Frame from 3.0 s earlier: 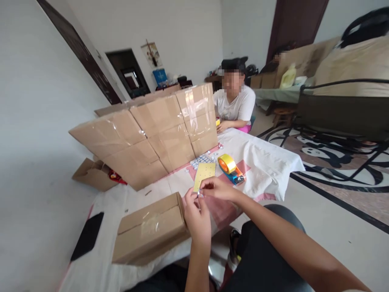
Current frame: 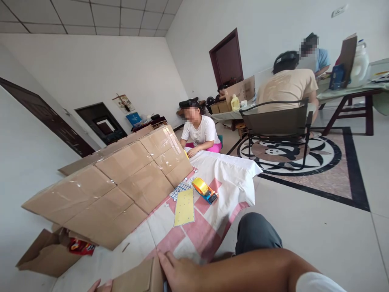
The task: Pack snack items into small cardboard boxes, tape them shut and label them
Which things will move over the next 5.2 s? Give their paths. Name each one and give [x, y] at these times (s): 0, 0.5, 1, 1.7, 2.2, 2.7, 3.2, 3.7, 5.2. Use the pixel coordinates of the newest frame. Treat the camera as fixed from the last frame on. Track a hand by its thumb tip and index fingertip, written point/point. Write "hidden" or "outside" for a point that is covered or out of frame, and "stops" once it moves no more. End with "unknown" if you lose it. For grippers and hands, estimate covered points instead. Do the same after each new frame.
small cardboard box: [137, 280] [225, 164] [190, 170] [147, 176] [147, 176] hidden hidden hidden hidden
small cardboard box: [49, 254] [49, 254] [49, 254] [36, 251] outside outside outside outside outside
red snack packet: [81, 247] [81, 247] [81, 247] [68, 242] [127, 238] outside outside hidden hidden
right hand: outside/[156, 249] [240, 188]/[250, 164] unknown

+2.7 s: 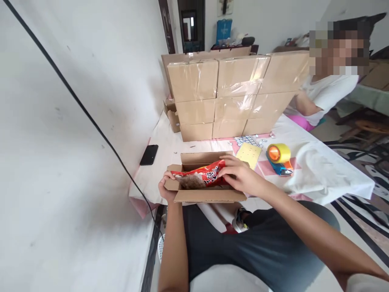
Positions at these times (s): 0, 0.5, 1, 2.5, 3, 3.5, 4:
small cardboard box: [205, 180] [210, 182] [210, 183] [219, 186] [224, 185] [224, 183] [229, 172]
red snack packet: [199, 176] [206, 186] hidden hidden hidden hidden hidden
left hand: [163, 179]/[170, 185] [175, 193]/[177, 184] [185, 183]/[174, 171] [192, 183]/[190, 174] unknown
right hand: [229, 172]/[221, 177] [254, 183]/[252, 164] [234, 184]/[243, 160] [241, 182]/[238, 172] [241, 180]/[238, 171] [245, 178]/[240, 171] [250, 166]/[246, 162]

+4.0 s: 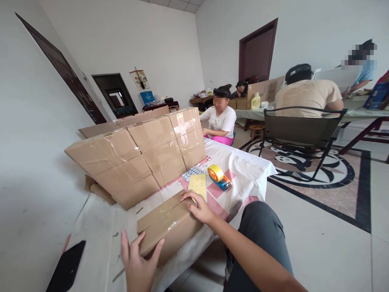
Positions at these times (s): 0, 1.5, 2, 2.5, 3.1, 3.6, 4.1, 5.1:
tape dispenser with yellow tape: [219, 177] [219, 177] [224, 178] [222, 186] [232, 183] [234, 185] [231, 187] [227, 190]
left hand: [163, 240]/[148, 233] [174, 233]/[168, 217] [175, 233]/[169, 217] [181, 227]/[172, 213] [226, 185]/[224, 175] [232, 194]/[232, 192] [240, 198]/[238, 203] [232, 198]/[227, 200]
right hand: [187, 205]/[183, 203] [206, 182]/[210, 173] [212, 180]/[217, 180] [238, 174]/[231, 180] [254, 174]/[247, 178] [247, 178]/[238, 183] unknown

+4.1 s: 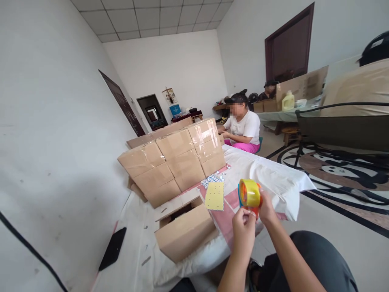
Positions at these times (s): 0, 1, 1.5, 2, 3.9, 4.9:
tape dispenser with yellow tape: [248, 198] [243, 201] hidden hidden [240, 212] hidden
left hand: [253, 211]/[252, 216] [247, 210]/[243, 211] [246, 215]/[242, 214] [245, 223]/[246, 225] [251, 244]/[254, 251] [228, 230]/[232, 235]

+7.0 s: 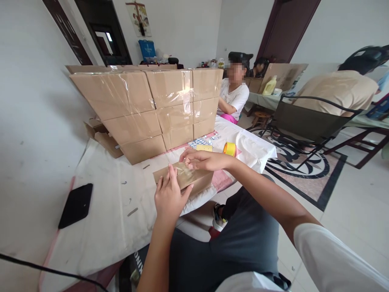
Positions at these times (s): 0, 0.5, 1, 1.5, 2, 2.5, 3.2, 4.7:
small cardboard box: [184, 178] [184, 180] [183, 178] [182, 177] [181, 176] [180, 175] [186, 170] [190, 174]
left hand: [190, 184]/[169, 164] [189, 186]/[183, 169] [187, 186]/[177, 172] [187, 186]/[180, 170] [187, 184]/[185, 172] [187, 186]/[186, 170] [188, 174]/[183, 155] [185, 151]/[177, 152]
right hand: [188, 166]/[190, 171] [181, 170]/[182, 169] [182, 168]/[184, 169] [183, 167]/[185, 168] [173, 161]/[179, 155] [218, 137]/[215, 138] [212, 137]/[210, 138] [218, 164]/[217, 167]

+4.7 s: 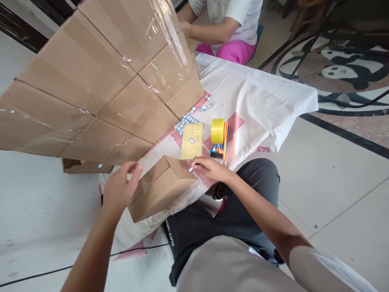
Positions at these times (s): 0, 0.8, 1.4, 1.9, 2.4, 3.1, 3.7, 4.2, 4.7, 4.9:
small cardboard box: [160, 188] [159, 190] [160, 188] [161, 189] [160, 191] [162, 190] [165, 195] [307, 143] [237, 79] [243, 72]
small white label: [191, 169] [180, 163] hidden hidden hidden [178, 165] [193, 195] [202, 146] [209, 107] [212, 89]
strip of clear tape: hidden [148, 192] [150, 189] [150, 188] [148, 190] [150, 188] [156, 197] [332, 122] hidden hidden
left hand: [144, 166]/[142, 164] [135, 190]/[135, 190] [135, 190]/[135, 189] [135, 190]/[135, 190] [135, 190]/[135, 191] [136, 189]/[136, 190] [130, 191]/[138, 183] [176, 187]/[177, 187] [168, 186]/[171, 188] [113, 195]/[126, 193]
right hand: [195, 166]/[194, 170] [184, 168]/[178, 168] [183, 172]/[176, 165] [181, 169]/[174, 167] [178, 166]/[177, 164] [184, 167]/[184, 154] [194, 222]/[182, 172] [328, 179]/outside [218, 96]/[251, 72] [184, 121]/[189, 108]

